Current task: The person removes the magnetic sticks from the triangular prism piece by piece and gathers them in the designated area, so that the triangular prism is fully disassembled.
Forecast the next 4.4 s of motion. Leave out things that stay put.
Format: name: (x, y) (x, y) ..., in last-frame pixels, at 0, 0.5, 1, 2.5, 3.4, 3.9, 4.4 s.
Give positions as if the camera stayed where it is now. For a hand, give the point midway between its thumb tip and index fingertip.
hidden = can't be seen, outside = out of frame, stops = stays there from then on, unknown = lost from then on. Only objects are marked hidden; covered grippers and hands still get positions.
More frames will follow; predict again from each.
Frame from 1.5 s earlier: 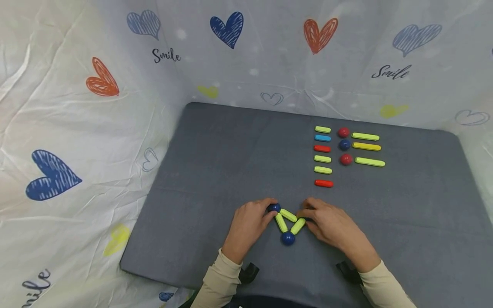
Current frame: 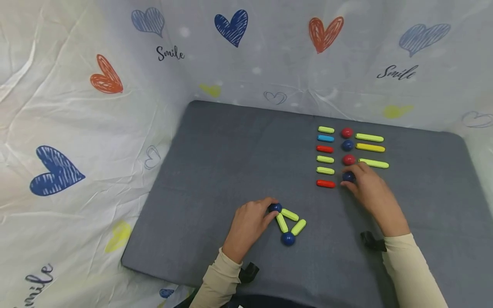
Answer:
short lime-green magnetic stick: (290, 215) (290, 215) (290, 215) (290, 214) (305, 205) (325, 196) (326, 196)
right hand: (342, 179) (344, 175) (345, 175) (283, 216) (298, 207) (321, 198) (322, 199)

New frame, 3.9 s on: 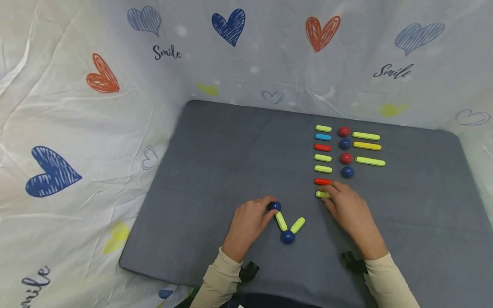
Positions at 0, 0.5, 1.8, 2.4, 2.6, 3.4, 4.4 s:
short lime-green magnetic stick: (297, 225) (297, 225) (296, 229) (298, 229) (301, 229) (317, 224) (319, 222)
blue magnetic ball: (287, 237) (287, 237) (287, 237) (288, 236) (291, 236) (303, 226) (304, 223)
blue magnetic ball: (275, 206) (275, 207) (275, 206) (275, 206) (274, 206) (271, 219) (272, 219)
left hand: (275, 208) (275, 208) (276, 208) (275, 208) (276, 208) (274, 222) (274, 222)
right hand: (319, 197) (320, 197) (290, 235) (291, 234) (294, 234) (307, 228) (310, 225)

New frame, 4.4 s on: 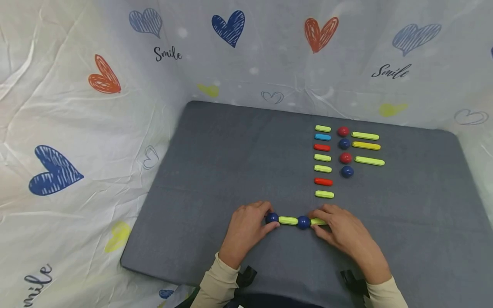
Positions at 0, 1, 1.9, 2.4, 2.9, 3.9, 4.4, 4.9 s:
short lime-green magnetic stick: (319, 222) (325, 205) stops
blue magnetic ball: (303, 222) (303, 222) (303, 222) (304, 221) (303, 223) (302, 224) (310, 223) (338, 198)
right hand: (310, 224) (321, 209) (323, 208) (298, 221) (295, 226) (295, 227) (302, 223) (332, 199)

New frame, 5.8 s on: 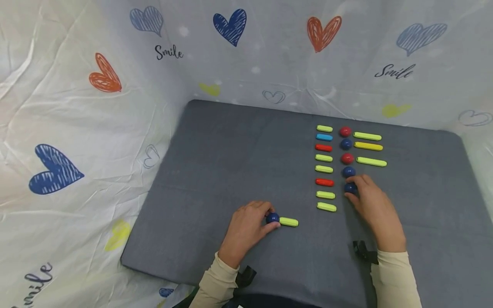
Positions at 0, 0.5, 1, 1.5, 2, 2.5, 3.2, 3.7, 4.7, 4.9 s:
short lime-green magnetic stick: (289, 222) (289, 222) (289, 222) (287, 222) (287, 222) (286, 221) (300, 220) (324, 222) stops
right hand: (346, 189) (340, 189) (286, 224) (280, 226) (279, 224) (279, 224) (294, 222) (316, 222) (314, 222) (303, 221)

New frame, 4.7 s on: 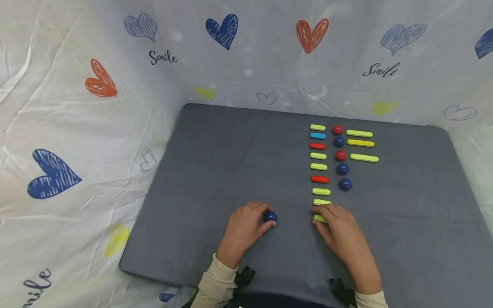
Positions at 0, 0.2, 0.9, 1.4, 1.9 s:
blue magnetic ball: (270, 217) (270, 217) (270, 217) (274, 221) (318, 203)
left hand: (272, 219) (272, 219) (270, 214) (266, 208) (268, 207)
right hand: (311, 218) (301, 217) (272, 221) (270, 223) (315, 205)

